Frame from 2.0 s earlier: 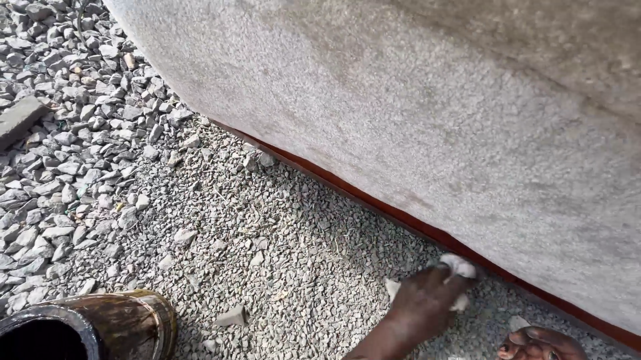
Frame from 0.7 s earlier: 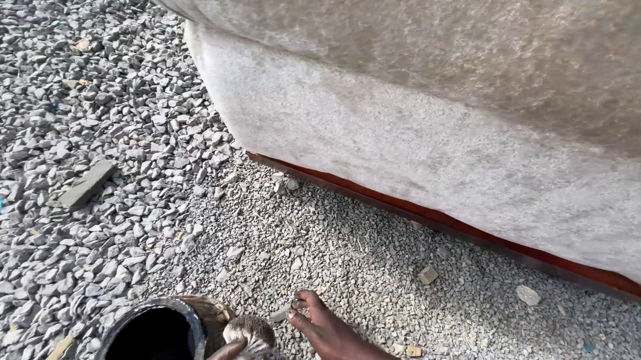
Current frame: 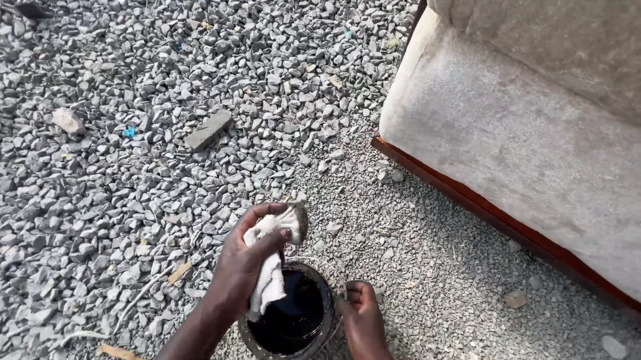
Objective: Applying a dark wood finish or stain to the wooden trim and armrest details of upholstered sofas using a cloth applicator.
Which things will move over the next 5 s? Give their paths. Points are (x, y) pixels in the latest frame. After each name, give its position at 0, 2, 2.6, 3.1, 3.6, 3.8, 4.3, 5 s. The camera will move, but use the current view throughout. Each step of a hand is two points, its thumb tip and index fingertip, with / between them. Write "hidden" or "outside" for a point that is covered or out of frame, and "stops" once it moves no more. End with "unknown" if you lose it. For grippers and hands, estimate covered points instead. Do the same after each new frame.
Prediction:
stained white cloth: (270, 250) hidden hidden hidden outside outside outside outside
can of dark wood stain with white handle: (290, 310) (187, 100) outside outside outside outside outside outside
right hand: (338, 299)/(345, 286) (171, 82)/(184, 87) outside outside outside outside outside (304, 9)/(306, 24)

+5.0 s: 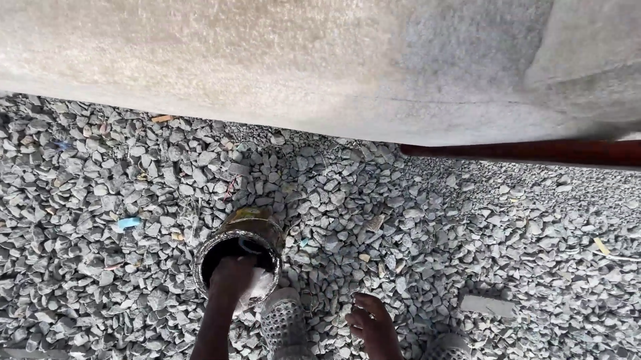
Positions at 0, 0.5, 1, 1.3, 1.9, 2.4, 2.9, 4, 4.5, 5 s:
stained white cloth: (256, 283) (411, 357) outside outside outside outside (580, 239) (517, 166) (490, 178) (511, 207)
left hand: (252, 262)/(247, 267) (409, 334)/(397, 304) outside outside outside outside (560, 204)/(547, 196) (511, 191)/(559, 159) (482, 191)/(510, 170) (519, 191)/(469, 182)
right hand: (357, 311)/(355, 299) (556, 317)/(527, 291) outside outside outside outside (586, 228)/(568, 214) outside outside outside

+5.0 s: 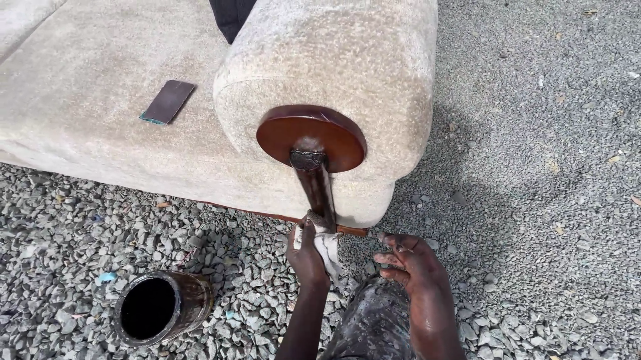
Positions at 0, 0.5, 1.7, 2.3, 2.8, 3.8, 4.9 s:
stained white cloth: (322, 243) (317, 206) (297, 203) (277, 206) (316, 222) (315, 231) (287, 181)
left hand: (309, 223)/(295, 224) (340, 232)/(317, 187) (289, 175)/(276, 150) (281, 177)/(265, 160) (315, 230)/(324, 213) (319, 242)/(322, 218) (288, 158)/(279, 142)
right hand: (406, 245)/(384, 239) (400, 239)/(378, 231) (403, 265)/(378, 255) (406, 249)/(381, 237) (404, 242)/(386, 232) (404, 230)/(381, 222) (376, 218)/(359, 209)

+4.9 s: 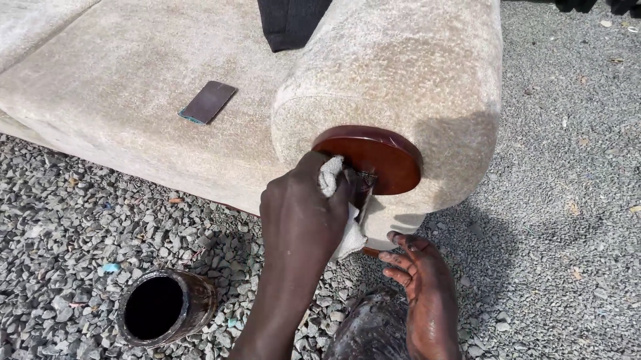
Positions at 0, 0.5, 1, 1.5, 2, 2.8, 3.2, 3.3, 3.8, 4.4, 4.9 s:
stained white cloth: (340, 200) (331, 217) (352, 211) (329, 195) (328, 204) (291, 160) (247, 170) (245, 207) (406, 206) (407, 243) (332, 236)
left hand: (345, 176)/(337, 159) (322, 177)/(310, 177) (339, 193)/(341, 183) (336, 204)/(333, 189) (343, 234)/(330, 200) (300, 203)/(311, 160) (257, 204)/(270, 162) (257, 215)/(258, 182) (418, 192)/(407, 187) (404, 229)/(398, 218) (335, 259)/(341, 222)
right hand: (419, 247)/(398, 234) (413, 250)/(397, 240) (413, 252)/(405, 249) (399, 249)/(385, 240) (392, 244)/(380, 234) (449, 283)/(451, 248) (447, 287)/(436, 260) (428, 270)/(410, 255) (520, 344)/(512, 321) (504, 301)/(487, 283) (503, 314)/(485, 292)

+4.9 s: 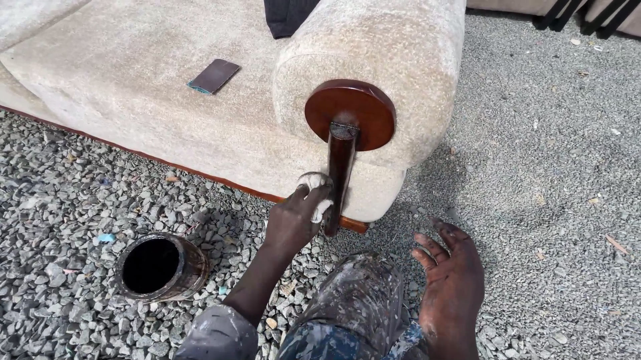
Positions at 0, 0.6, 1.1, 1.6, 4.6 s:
stained white cloth: (317, 195) (251, 326) outside (125, 302) hidden
can of dark wood stain with white handle: (161, 267) (161, 267) (161, 267) (161, 267) outside
left hand: (319, 217)/(325, 181) (250, 288)/(257, 291) outside (114, 288)/(108, 277) unknown
right hand: (453, 235)/(440, 220) (367, 243)/(353, 238) (292, 292)/(296, 286) (220, 286)/(225, 289) unknown

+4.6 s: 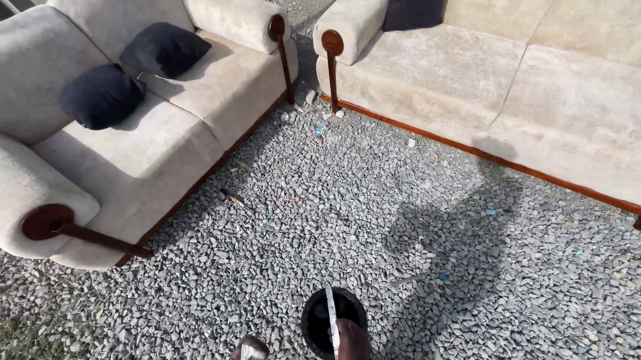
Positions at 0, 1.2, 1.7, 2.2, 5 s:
stained white cloth: hidden (285, 359) hidden hidden (201, 166)
can of dark wood stain with white handle: (334, 322) outside outside (347, 338) (257, 193)
right hand: (339, 333)/(336, 323) outside outside (353, 339)/(338, 345) (264, 185)/(260, 184)

